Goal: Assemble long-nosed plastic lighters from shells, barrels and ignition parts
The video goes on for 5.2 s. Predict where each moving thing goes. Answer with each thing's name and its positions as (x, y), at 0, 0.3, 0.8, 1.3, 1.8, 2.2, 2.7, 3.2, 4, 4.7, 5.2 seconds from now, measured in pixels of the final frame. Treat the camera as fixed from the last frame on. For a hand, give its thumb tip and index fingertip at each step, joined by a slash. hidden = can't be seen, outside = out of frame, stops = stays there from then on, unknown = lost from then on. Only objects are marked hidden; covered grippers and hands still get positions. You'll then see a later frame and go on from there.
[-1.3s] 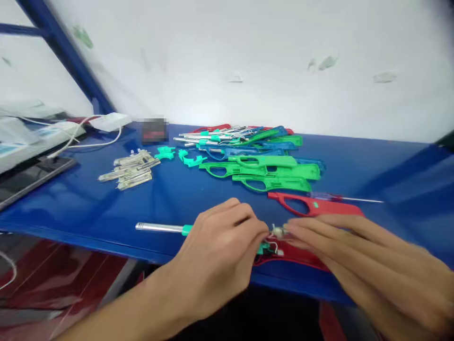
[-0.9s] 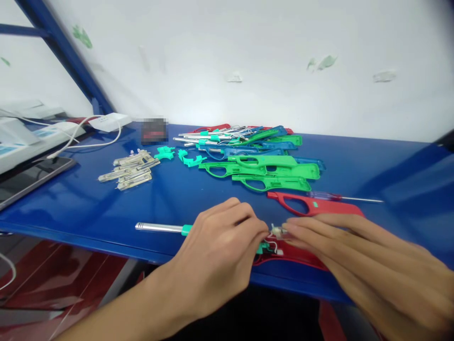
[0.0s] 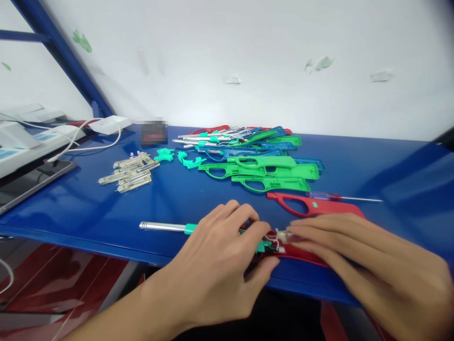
clear lighter fuel tank: (296, 238) (296, 238) (295, 238) (296, 237) (296, 239) (295, 239) (297, 239) (297, 239) (296, 239) (307, 241) (306, 242)
left hand: (273, 248)/(272, 238) (272, 247)/(271, 237) (272, 247)/(271, 236) (274, 247)/(272, 237) (274, 249)/(274, 244) (273, 250)/(270, 247) (274, 251)/(273, 248) (272, 251)/(280, 247) (271, 250)/(276, 242) (269, 245)/(273, 236) (269, 244)/(275, 234)
right hand: (317, 247)/(291, 239) (315, 244)/(291, 240) (309, 244)/(293, 242) (308, 242)/(289, 243) (309, 244)/(290, 243) (303, 244)/(289, 243) (304, 244)/(288, 242) (305, 244)/(289, 242) (306, 245)/(289, 243) (302, 242)/(288, 231) (296, 249)/(285, 235)

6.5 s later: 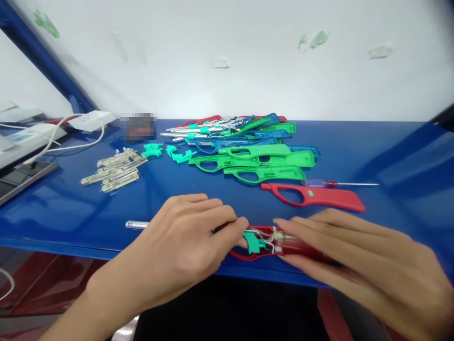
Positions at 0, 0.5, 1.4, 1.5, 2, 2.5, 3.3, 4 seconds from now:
red lighter body with metal barrel: (265, 241) (265, 240) (265, 234) (264, 233) stops
clear lighter fuel tank: (294, 238) (293, 238) (294, 231) (294, 230) (293, 227) stops
left hand: (235, 222)/(234, 240) (230, 220)/(236, 236) (234, 219)/(244, 223) (239, 223)/(248, 220) (239, 224)/(246, 212) (233, 220)/(237, 226) (233, 211)/(235, 224) (231, 220)/(241, 225)
right hand: (308, 251)/(272, 232) (308, 251)/(272, 227) (293, 245)/(278, 224) (292, 242)/(278, 223) (288, 241)/(275, 222) (286, 246)/(273, 215) (351, 203)/(342, 191) unknown

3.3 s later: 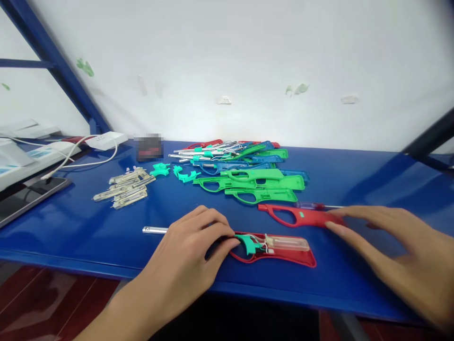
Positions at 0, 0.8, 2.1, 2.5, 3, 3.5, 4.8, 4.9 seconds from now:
red lighter body with metal barrel: (261, 247) (263, 249) (252, 254) (253, 255) (253, 254) (254, 248) (261, 253) (262, 254)
red lighter shell cover: (304, 217) hidden (263, 245) (264, 246) (264, 246) (264, 240) (269, 246) (270, 247)
left hand: (234, 230)/(236, 242) (232, 238)/(241, 244) (218, 240)/(225, 238) (242, 263)/(240, 233) (242, 255)/(244, 239) (242, 247)/(242, 234) (239, 256)/(261, 247) (239, 254)/(262, 241)

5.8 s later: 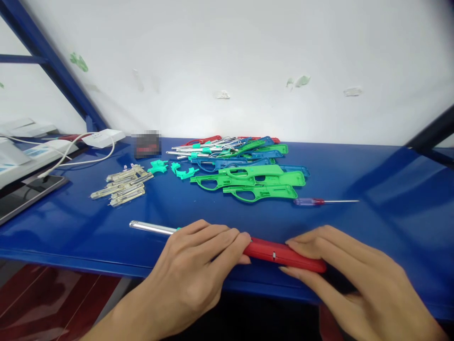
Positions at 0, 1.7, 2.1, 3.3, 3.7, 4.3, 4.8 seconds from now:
red lighter body with metal barrel: (262, 254) (258, 255) (259, 259) (271, 264) (270, 264) (279, 262) (285, 281)
red lighter shell cover: (270, 247) (268, 248) (269, 250) (284, 257) (283, 258) (289, 254) (296, 276)
left hand: (238, 240)/(251, 242) (211, 257)/(226, 242) (219, 260)/(220, 258) (238, 231)/(244, 231) (240, 232)/(244, 232) (223, 237)/(240, 216) (193, 268)/(228, 276)

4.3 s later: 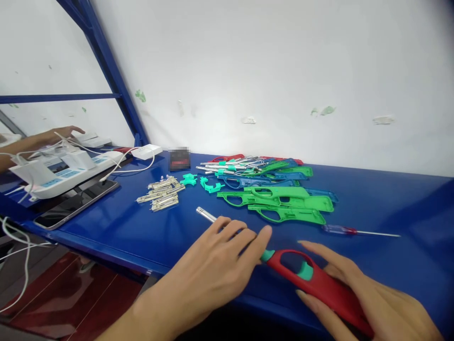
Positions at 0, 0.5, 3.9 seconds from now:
red lighter body with metal barrel: (312, 286) (321, 306) (300, 258)
red lighter shell cover: (320, 283) (329, 308) (301, 256)
left hand: (257, 251)/(271, 234) (226, 278)/(259, 292) (234, 195)/(239, 195)
right hand: (312, 286)/(304, 250) (321, 300)/(306, 262) (385, 239)/(359, 216)

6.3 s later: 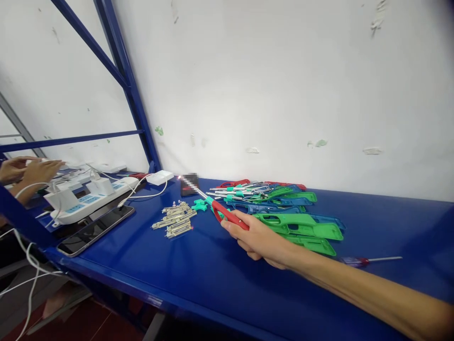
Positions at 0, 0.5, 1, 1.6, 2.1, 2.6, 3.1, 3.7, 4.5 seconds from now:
red lighter body with metal barrel: (232, 219) (253, 243) (308, 293) (307, 293) (310, 291) (301, 293) (305, 294) (307, 298) (314, 302)
red lighter shell cover: (235, 219) (258, 243) (312, 303) (308, 304) (308, 300) (306, 301) (305, 301) (306, 307) hidden
purple-handled screwdriver: (364, 261) (364, 261) (366, 259) (380, 268) stops
right hand: (215, 231)/(218, 227) (247, 255)/(238, 237) (359, 250)/(346, 243) (409, 266)/(405, 272) (415, 271)/(385, 267) (412, 271)/(383, 268) (413, 272)/(382, 267) stops

